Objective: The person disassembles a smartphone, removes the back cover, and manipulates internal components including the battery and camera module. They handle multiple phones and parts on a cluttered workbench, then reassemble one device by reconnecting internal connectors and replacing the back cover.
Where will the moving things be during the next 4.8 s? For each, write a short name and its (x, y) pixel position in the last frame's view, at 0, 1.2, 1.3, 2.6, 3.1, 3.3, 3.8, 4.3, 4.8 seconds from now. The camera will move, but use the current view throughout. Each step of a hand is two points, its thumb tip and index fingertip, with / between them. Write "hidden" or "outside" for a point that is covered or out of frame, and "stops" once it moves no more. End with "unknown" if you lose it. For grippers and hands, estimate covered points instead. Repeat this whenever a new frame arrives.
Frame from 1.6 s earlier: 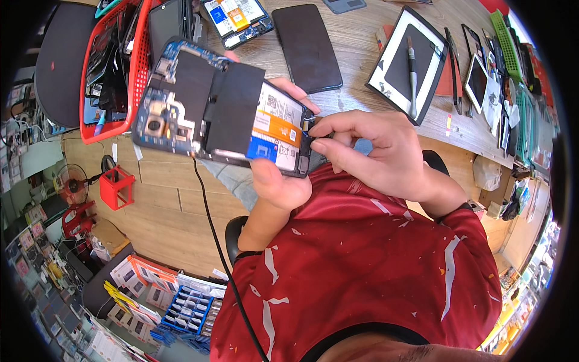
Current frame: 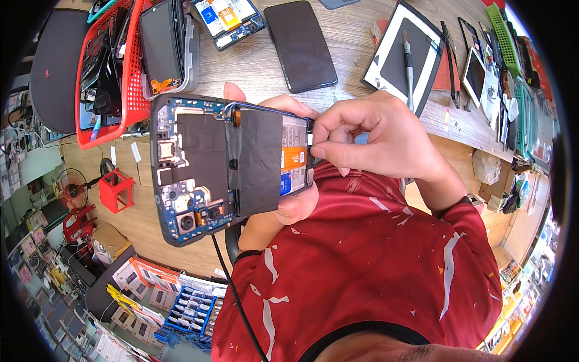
opened phone with black film flap: (235, 163) (238, 109) (239, 110) (223, 174) (228, 181) (221, 161) (225, 109) (229, 106) (238, 98)
small black speaker cover: (310, 152) (282, 160) (282, 160) (300, 154) (297, 154) (297, 150) (279, 156) (281, 160) (287, 163)
left hand: (290, 202)/(211, 87) (191, 132)/(244, 56) (192, 129)/(247, 55) (261, 185)/(222, 80) (270, 173)/(237, 76) (250, 193)/(192, 90) (189, 135)/(234, 58) (184, 139)/(240, 53) (185, 144)/(265, 69)
right hand: (322, 153)/(322, 145) (328, 165)/(324, 146) (326, 165)/(322, 146) (318, 170)/(307, 141) (307, 179)/(310, 156) (309, 171)/(315, 150) (317, 159)/(301, 141) (321, 167)/(307, 138) (321, 164)/(311, 141)

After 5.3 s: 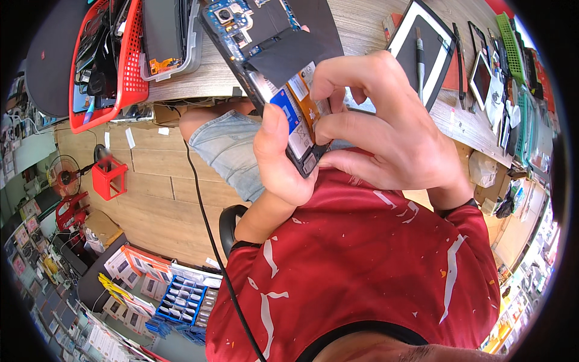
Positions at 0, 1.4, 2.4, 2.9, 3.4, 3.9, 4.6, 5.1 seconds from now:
opened phone with black film flap: (276, 77) (165, 130) (195, 135) (195, 127) (201, 117) (189, 106) (234, 118) (231, 89)
small black speaker cover: (312, 157) (259, 59) (262, 56) stops
small blue circuit board: hidden (254, 133) (291, 129) (297, 135) (296, 130) (320, 118) (322, 98) (290, 75)
left hand: (244, 111)/(306, 62) (153, 152)/(186, 64) (222, 197)/(189, 73) (203, 195)/(198, 67) (191, 170)/(203, 61) (177, 136)/(206, 54) (242, 135)/(251, 118) (228, 103)/(231, 106)
right hand: (332, 161)/(332, 135) (285, 65)/(284, 55) (312, 125)/(303, 111) (307, 119)/(309, 113) (310, 119)/(309, 106) (340, 112)/(321, 92) (339, 106)/(331, 85) (316, 70)/(296, 67)

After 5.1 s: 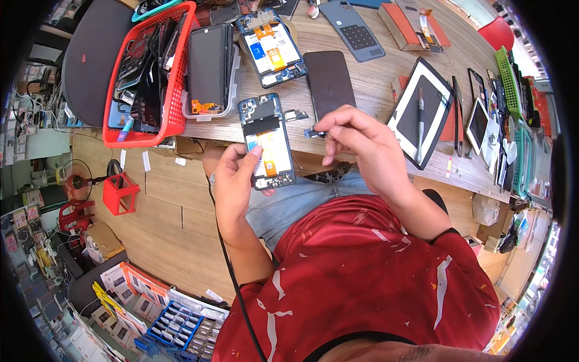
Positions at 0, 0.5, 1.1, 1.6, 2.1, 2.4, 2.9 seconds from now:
opened phone with black film flap: (266, 141) (265, 121) (256, 88) stops
opened phone with silver shields: (271, 48) (271, 48) (270, 46) (278, 53) (244, 111) (228, 119) (247, 122)
small blue circuit board: (314, 133) hidden hidden hidden hidden (337, 153) (352, 158)
left hand: (257, 149)/(258, 151) (254, 160)/(241, 148) (233, 155)/(229, 158) (252, 111)/(251, 100) (257, 135)/(260, 102) (237, 140)/(236, 101) (259, 150)/(262, 105)
right hand: (335, 130)/(319, 127) (299, 88)/(291, 94) (288, 74)/(286, 88) (305, 83)/(298, 89) (301, 166)/(299, 158) (336, 149)/(340, 137) (347, 142)/(335, 141)

